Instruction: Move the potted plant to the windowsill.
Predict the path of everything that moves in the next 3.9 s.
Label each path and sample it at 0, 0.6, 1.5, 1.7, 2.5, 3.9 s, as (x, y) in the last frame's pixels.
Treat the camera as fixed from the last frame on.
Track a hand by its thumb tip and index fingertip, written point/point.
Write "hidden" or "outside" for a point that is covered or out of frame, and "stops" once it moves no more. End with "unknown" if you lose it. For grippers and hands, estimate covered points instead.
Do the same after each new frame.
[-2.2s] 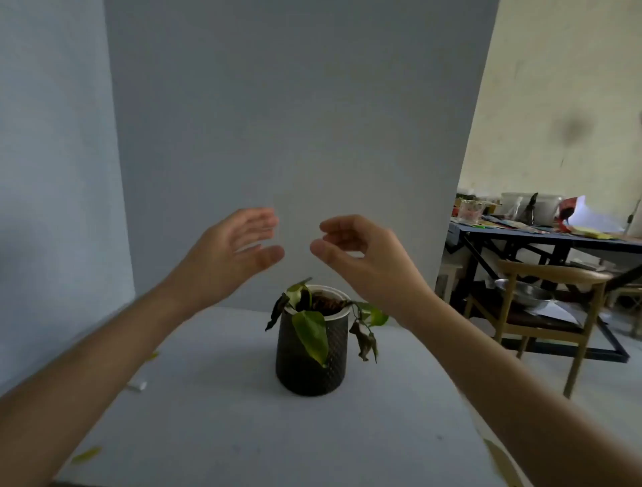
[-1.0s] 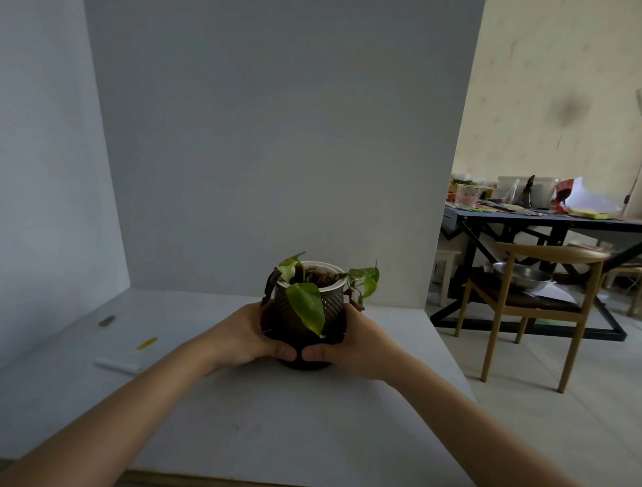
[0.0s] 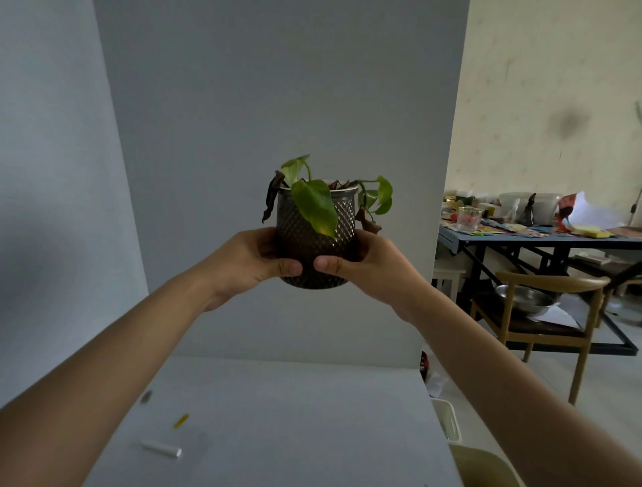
small leafy plant in dark textured pot: (317, 234) outside hidden hidden hidden hidden
left hand: (302, 271)/(306, 239) outside outside outside unknown
right hand: (314, 260)/(325, 238) outside outside outside unknown

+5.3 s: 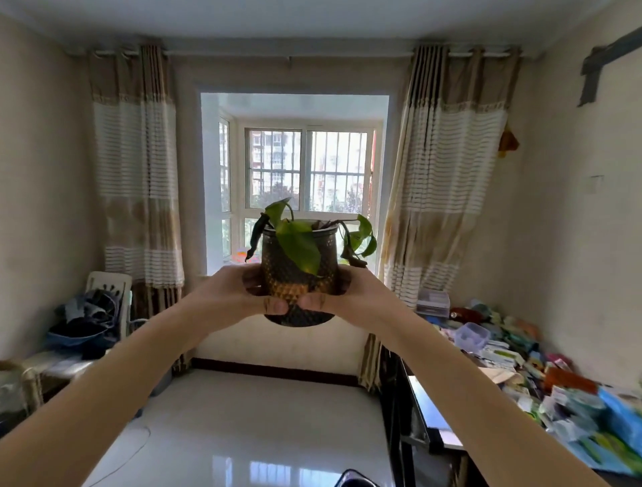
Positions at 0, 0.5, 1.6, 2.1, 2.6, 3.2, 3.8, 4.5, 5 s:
small leafy plant in dark textured pot: (300, 273) (305, 238) (289, 220) (292, 216) (289, 214) (295, 213) stops
left hand: (287, 311)/(288, 276) (298, 258)/(298, 241) (283, 230)/(286, 221) (287, 223)/(289, 216) (285, 219)/(287, 215) (291, 219)/(293, 214) (291, 218)/(292, 215) stops
right hand: (299, 300)/(303, 278) (304, 253)/(306, 242) (287, 227)/(289, 220) (291, 222)/(292, 216) (288, 219)/(289, 216) (294, 217)/(294, 215) (292, 215)/(293, 212) (298, 219)/(298, 216) (295, 220)/(296, 217)

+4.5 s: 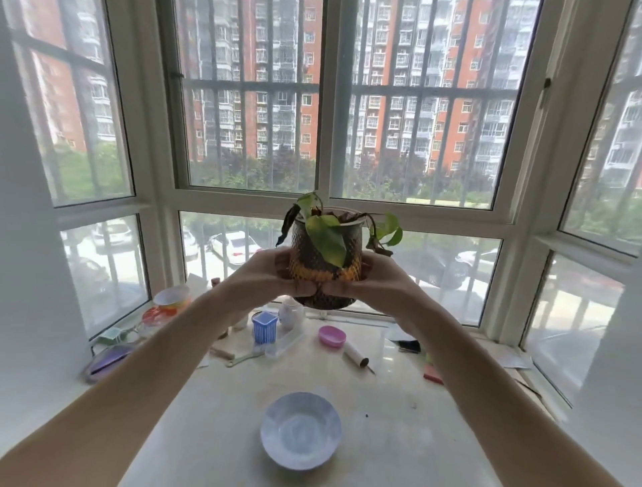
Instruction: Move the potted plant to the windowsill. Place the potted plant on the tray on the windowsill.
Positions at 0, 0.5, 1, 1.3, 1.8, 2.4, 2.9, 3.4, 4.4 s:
small leafy plant in dark textured pot: (326, 260) (311, 255) (306, 256) (308, 279) (304, 344) (301, 404) (302, 419) stops
left hand: (313, 293)/(316, 266) (295, 285)/(302, 261) (292, 282)/(300, 261) (294, 304)/(302, 281) (292, 366)/(299, 341) (289, 426)/(295, 402) (293, 435)/(299, 420) (290, 435)/(295, 424) (286, 436)/(285, 416)
right hand: (324, 292)/(327, 266) (306, 280)/(310, 262) (297, 276)/(301, 259) (301, 300)/(306, 280) (302, 368)/(305, 350) (301, 427)/(301, 413) (301, 440)/(303, 432) (299, 443)/(305, 425) (328, 446)/(329, 441)

